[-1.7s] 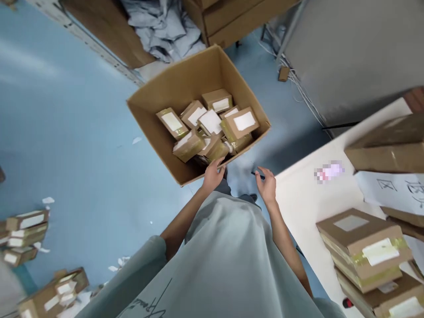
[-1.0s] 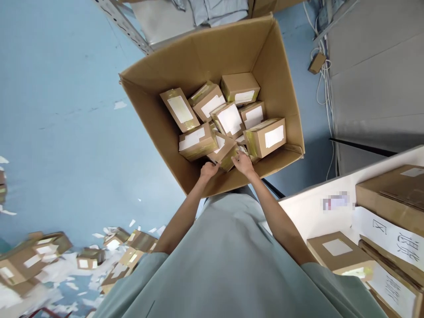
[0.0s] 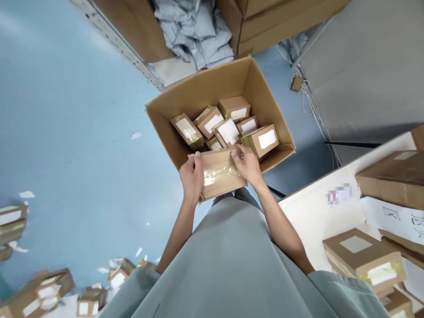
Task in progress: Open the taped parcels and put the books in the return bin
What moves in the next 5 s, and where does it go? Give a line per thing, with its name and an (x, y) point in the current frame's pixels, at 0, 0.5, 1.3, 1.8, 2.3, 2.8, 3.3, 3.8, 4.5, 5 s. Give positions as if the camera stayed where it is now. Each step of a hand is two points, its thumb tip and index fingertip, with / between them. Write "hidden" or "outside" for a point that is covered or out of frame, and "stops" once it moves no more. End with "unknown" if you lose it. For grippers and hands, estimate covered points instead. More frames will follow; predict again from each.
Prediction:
taped cardboard parcel with white labels: (219, 172) (313, 192) (330, 243) (336, 230) (370, 245) (375, 249) (375, 252) (346, 247) (325, 242) (338, 252)
tall taped parcel with white labels: (363, 259) (363, 259) (363, 259) (363, 259) (390, 270) stops
small parcel with yellow tape: (379, 292) (379, 292) (379, 292) (379, 292) (410, 306) (405, 302) stops
taped parcel with white labels: (396, 306) (396, 306) (396, 306) (387, 308) outside outside stops
left hand: (200, 153)/(196, 171) (330, 218)/(327, 204) (326, 252)/(327, 235) (338, 236)/(335, 221) (367, 246)/(364, 231) (364, 253)/(355, 241) (360, 254)/(354, 249) (342, 235)/(338, 224) (314, 245)/(314, 220) (341, 250)/(328, 236)
right hand: (232, 152)/(233, 144) (319, 226)/(319, 205) (341, 292)/(331, 280) (375, 310)/(365, 308) (397, 316)/(387, 312) (385, 310)/(364, 296) (381, 285)/(359, 274) (336, 257)/(328, 262) (329, 274)/(329, 262) (350, 281)/(341, 270)

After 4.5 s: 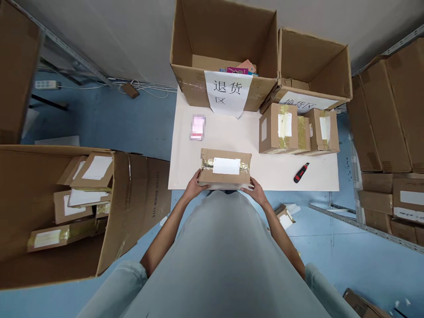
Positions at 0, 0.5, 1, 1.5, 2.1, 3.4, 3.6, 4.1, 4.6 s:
taped cardboard parcel with white labels: (225, 169) (231, 166) (232, 163) (232, 162) (233, 170) (231, 171) (231, 173) (242, 173) (241, 173)
left hand: (211, 185)/(201, 167) (211, 170)/(209, 168) (214, 169)/(211, 168) (217, 178)/(212, 174) (215, 171)/(213, 166) (210, 168)/(212, 170) (211, 172)/(209, 171) (228, 180)/(228, 172) (225, 181)/(227, 173)
right hand: (240, 187)/(245, 175) (252, 174)/(249, 172) (256, 169)/(251, 171) (250, 180)/(248, 175) (253, 174)/(254, 168) (249, 170)/(247, 171) (249, 173)/(248, 173) (265, 178)/(266, 177) (264, 177)/(263, 178)

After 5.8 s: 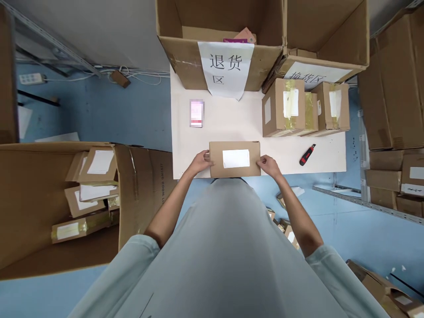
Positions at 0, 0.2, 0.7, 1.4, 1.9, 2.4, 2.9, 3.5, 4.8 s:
taped cardboard parcel with white labels: (235, 159) (235, 159) (235, 143) (232, 151) (232, 151) (232, 151) (233, 151) (238, 151) (237, 150)
red and black utility knife: (307, 155) (307, 155) (307, 155) (307, 155) (307, 155) (309, 151) (302, 156) (246, 147) (275, 142)
left hand: (217, 162)/(212, 152) (221, 148)/(215, 146) (214, 153)/(211, 149) (276, 119)/(265, 110) (271, 118)/(259, 110) (253, 130)/(243, 124) (219, 148)/(213, 142) (218, 154)/(218, 148) (217, 154)/(216, 147)
right hand: (258, 161)/(259, 160) (255, 149)/(256, 150) (260, 152)/(263, 156) (337, 125)/(340, 124) (326, 123)/(326, 121) (304, 149)/(308, 147) (297, 153)/(295, 153) (246, 148)/(244, 145) (247, 151)/(250, 150)

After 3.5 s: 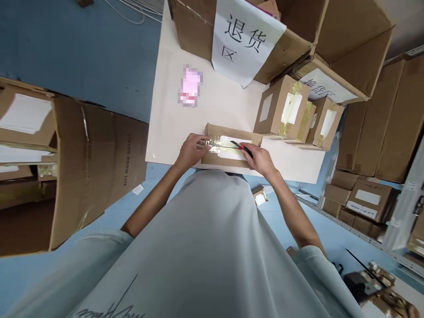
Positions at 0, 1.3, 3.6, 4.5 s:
red and black utility knife: (244, 149) (273, 151) (259, 158) (213, 158)
left hand: (209, 147)/(210, 140) (207, 146)/(207, 138) (251, 153)/(255, 149) (210, 132)/(215, 129)
right hand: (242, 150)/(240, 145) (241, 152)/(244, 150) (257, 166)/(253, 166) (212, 152)/(208, 155)

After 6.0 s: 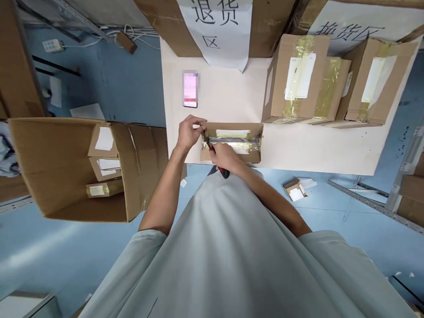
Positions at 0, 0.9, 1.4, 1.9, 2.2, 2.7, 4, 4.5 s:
taped cardboard parcel with white labels: (232, 143) (232, 143) (231, 143) (230, 143) (232, 142) (228, 142) (245, 136) (244, 137)
red and black utility knife: (216, 156) (151, 160) (167, 166) (278, 159) (288, 148) (302, 145) (302, 145) (287, 144)
left hand: (203, 127)/(206, 121) (204, 127)/(208, 124) (203, 128)/(209, 124) (207, 131)/(202, 117) (219, 143)/(208, 124) (219, 141)/(207, 125) (241, 137)/(233, 118) (265, 142)/(258, 119)
right hand: (213, 152)/(211, 160) (205, 152)/(205, 158) (214, 156)/(213, 157) (277, 155)/(284, 151) (281, 152)/(287, 145) (257, 138)/(254, 142) (274, 141)/(267, 136) (279, 149)/(283, 145)

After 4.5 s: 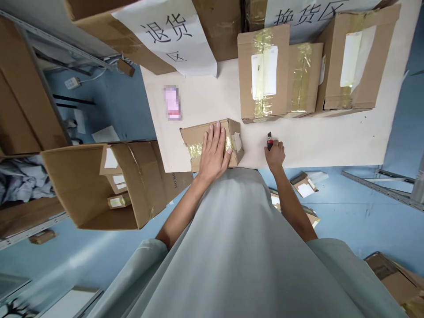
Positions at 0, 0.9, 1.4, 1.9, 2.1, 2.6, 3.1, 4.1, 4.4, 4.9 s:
taped cardboard parcel with white labels: (212, 146) (189, 150) (204, 149) (197, 151) (199, 150) (204, 149) (155, 155) (183, 154) (189, 152) (190, 150)
red and black utility knife: (270, 144) (219, 153) (224, 154) (184, 165) (162, 172) (226, 159) (212, 164) (189, 167) (197, 162) (202, 165)
left hand: (233, 149)/(226, 125) (164, 166)/(160, 143) (177, 160)/(184, 147) (173, 146)/(176, 136) (178, 142)/(181, 134) (184, 179)/(178, 135) (172, 180)/(165, 133) (205, 159)/(210, 135) (210, 154)/(215, 133) (209, 155)/(213, 133)
right hand: (266, 148)/(271, 143) (226, 141)/(229, 146) (234, 145)/(238, 148) unknown

